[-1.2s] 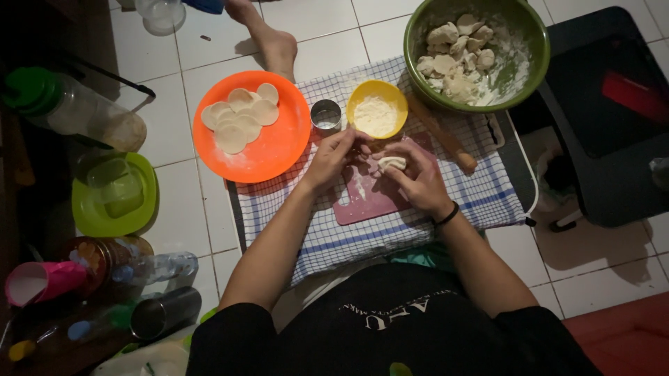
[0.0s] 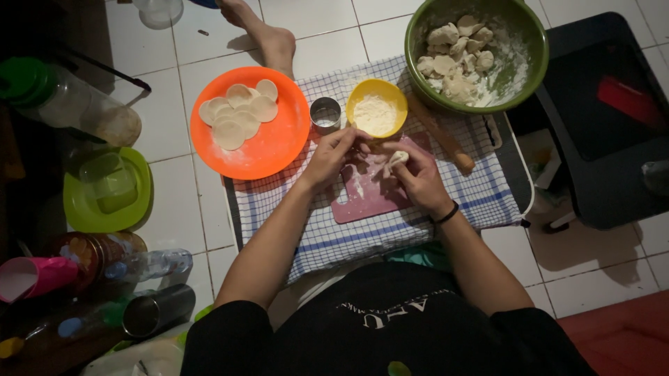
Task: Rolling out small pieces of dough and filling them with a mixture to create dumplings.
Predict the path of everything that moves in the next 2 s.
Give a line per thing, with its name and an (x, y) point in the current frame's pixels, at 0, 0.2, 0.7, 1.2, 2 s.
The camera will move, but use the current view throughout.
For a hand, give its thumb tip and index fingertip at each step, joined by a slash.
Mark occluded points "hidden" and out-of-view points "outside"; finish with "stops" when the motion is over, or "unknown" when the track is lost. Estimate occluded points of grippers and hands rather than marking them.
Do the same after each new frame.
right hand: (392, 162)/(384, 144) (397, 155)/(385, 145) (391, 165)/(382, 165) (378, 173)/(381, 142) (389, 164)/(392, 144)

